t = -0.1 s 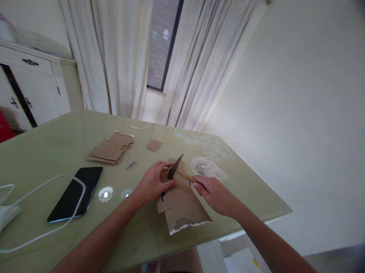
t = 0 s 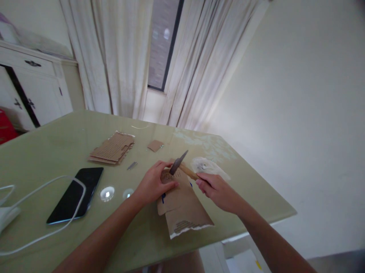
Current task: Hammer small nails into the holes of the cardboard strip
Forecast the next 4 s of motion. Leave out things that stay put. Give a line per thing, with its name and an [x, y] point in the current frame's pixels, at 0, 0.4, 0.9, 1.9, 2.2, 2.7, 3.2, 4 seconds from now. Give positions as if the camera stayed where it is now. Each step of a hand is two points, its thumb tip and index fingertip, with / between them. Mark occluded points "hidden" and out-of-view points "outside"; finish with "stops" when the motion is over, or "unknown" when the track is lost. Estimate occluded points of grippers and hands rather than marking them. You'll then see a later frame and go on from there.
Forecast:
wooden-handled hammer: [189, 172] [190, 157] [188, 162] [187, 163] [187, 163] [186, 163] [186, 163] [200, 169]
small metal nail: hidden hidden hidden [169, 174] [171, 175] [172, 175] [172, 175] [177, 174]
left hand: [176, 182]/[175, 166] [146, 157]/[143, 152] [131, 165]/[128, 166] [168, 170]/[166, 171] [170, 174]/[169, 175] [170, 175]/[170, 175] [171, 175]/[171, 175] [175, 175]/[176, 176]
right hand: [194, 179]/[198, 189] [190, 158]/[185, 157] [188, 162]/[182, 164] [187, 163]/[180, 164] [187, 163]/[180, 164] [186, 163]/[180, 165] [186, 163]/[179, 165] [207, 175]/[204, 176]

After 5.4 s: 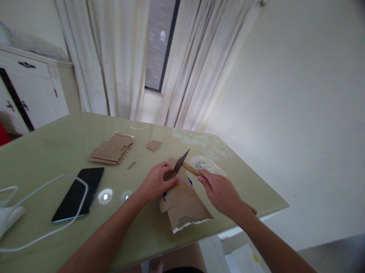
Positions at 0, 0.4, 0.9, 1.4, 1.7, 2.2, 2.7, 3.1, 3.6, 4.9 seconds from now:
wooden-handled hammer: [193, 170] [191, 172] [192, 172] [193, 158] [189, 155] [188, 159] [185, 162] [185, 161] [184, 162] [199, 158]
small metal nail: hidden hidden hidden hidden hidden hidden [146, 159] [173, 168] [177, 172] [179, 172]
left hand: [177, 178]/[176, 176] [180, 182]/[179, 166] [180, 182]/[179, 164] [179, 180]/[177, 162] [156, 159]/[155, 155] [128, 165]/[124, 166] [148, 160]/[146, 160] [172, 165]/[169, 165] [176, 171]/[174, 172] [178, 172]/[179, 173]
right hand: [199, 176]/[198, 177] [197, 178]/[196, 179] [197, 178]/[196, 180] [197, 166]/[196, 171] [189, 157]/[185, 158] [189, 160]/[183, 160] [185, 161]/[179, 161] [185, 161]/[179, 162] [184, 162]/[177, 162] [200, 164]/[196, 166]

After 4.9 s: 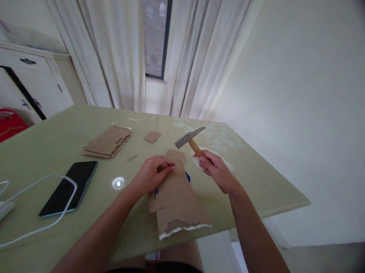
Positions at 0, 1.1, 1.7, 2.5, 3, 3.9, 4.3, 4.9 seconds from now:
wooden-handled hammer: [197, 150] [197, 160] [194, 162] [189, 150] [186, 153] [180, 159] stops
small metal nail: hidden hidden hidden hidden [156, 149] [173, 170] stops
left hand: [173, 167]/[174, 168] [173, 169]/[174, 172] [178, 179]/[176, 165] [130, 159]/[131, 160] [151, 152]/[153, 149] [172, 169]/[171, 170] stops
right hand: [198, 158]/[193, 159] [205, 170]/[202, 167] [201, 173]/[198, 171] [188, 151]/[185, 150] unknown

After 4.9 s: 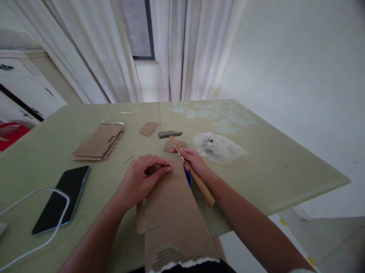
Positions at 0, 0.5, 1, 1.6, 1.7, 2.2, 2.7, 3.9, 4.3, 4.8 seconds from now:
wooden-handled hammer: [179, 151] [179, 150] [195, 143] [195, 163] [205, 148] [204, 150] [200, 165] [202, 165] [196, 168] [190, 133]
long perforated cardboard strip: [171, 210] [172, 211] [173, 218] [172, 212] [172, 212] [174, 211] [173, 211] [171, 212] [162, 205] [157, 211]
left hand: [169, 167]/[170, 168] [169, 168]/[172, 169] [173, 169]/[176, 171] [173, 169]/[177, 171] [173, 169]/[177, 170] [173, 170]/[177, 172] [178, 175]/[177, 168] [167, 162]/[169, 152] [166, 162]/[170, 160] [158, 158]/[164, 152]
right hand: [177, 149]/[171, 152] [178, 149]/[172, 152] [195, 149]/[191, 149] [210, 177]/[205, 176] [216, 169]/[209, 167] [212, 172]/[207, 167] [209, 180]/[204, 173] [201, 173]/[205, 183] [192, 176]/[193, 178] [189, 135]/[185, 135]

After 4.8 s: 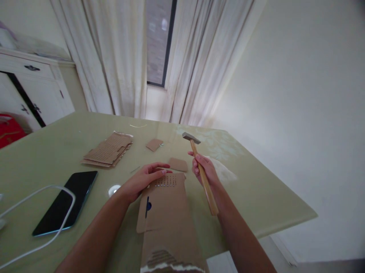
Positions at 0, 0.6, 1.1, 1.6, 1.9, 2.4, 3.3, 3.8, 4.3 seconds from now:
wooden-handled hammer: [196, 155] [198, 157] [193, 165] [190, 174] [193, 180] [190, 185] [196, 180] [198, 183] [204, 163]
long perforated cardboard strip: [167, 219] [165, 216] [166, 218] [166, 219] [166, 219] [166, 221] [168, 221] [164, 222] [164, 230]
left hand: [170, 172]/[171, 168] [166, 177]/[171, 174] [168, 178]/[171, 176] stops
right hand: [196, 157]/[190, 156] [199, 161]/[193, 152] [196, 170]/[186, 159] [199, 182]/[187, 167] [204, 190]/[186, 173] [202, 196]/[182, 177] [207, 194]/[189, 173] [209, 195]/[189, 177] [206, 169]/[197, 155]

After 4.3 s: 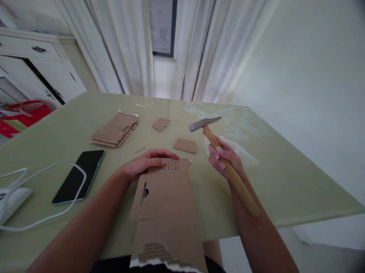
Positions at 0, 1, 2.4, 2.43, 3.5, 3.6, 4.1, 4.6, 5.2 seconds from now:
wooden-handled hammer: [216, 144] [209, 137] [195, 146] stops
small metal nail: [140, 149] [154, 137] [179, 168] [179, 168] [179, 168] [179, 168] [179, 168] [179, 167] [181, 170]
left hand: [170, 162]/[177, 159] [152, 136]/[154, 135] [178, 164]/[176, 165] [178, 164]/[176, 165] [178, 164]/[176, 165] [178, 164]/[176, 166] [178, 164]/[176, 165] [178, 165]/[176, 166] [179, 168]/[179, 168]
right hand: [216, 151]/[206, 135] [206, 144]/[202, 139] [191, 149]/[189, 146] stops

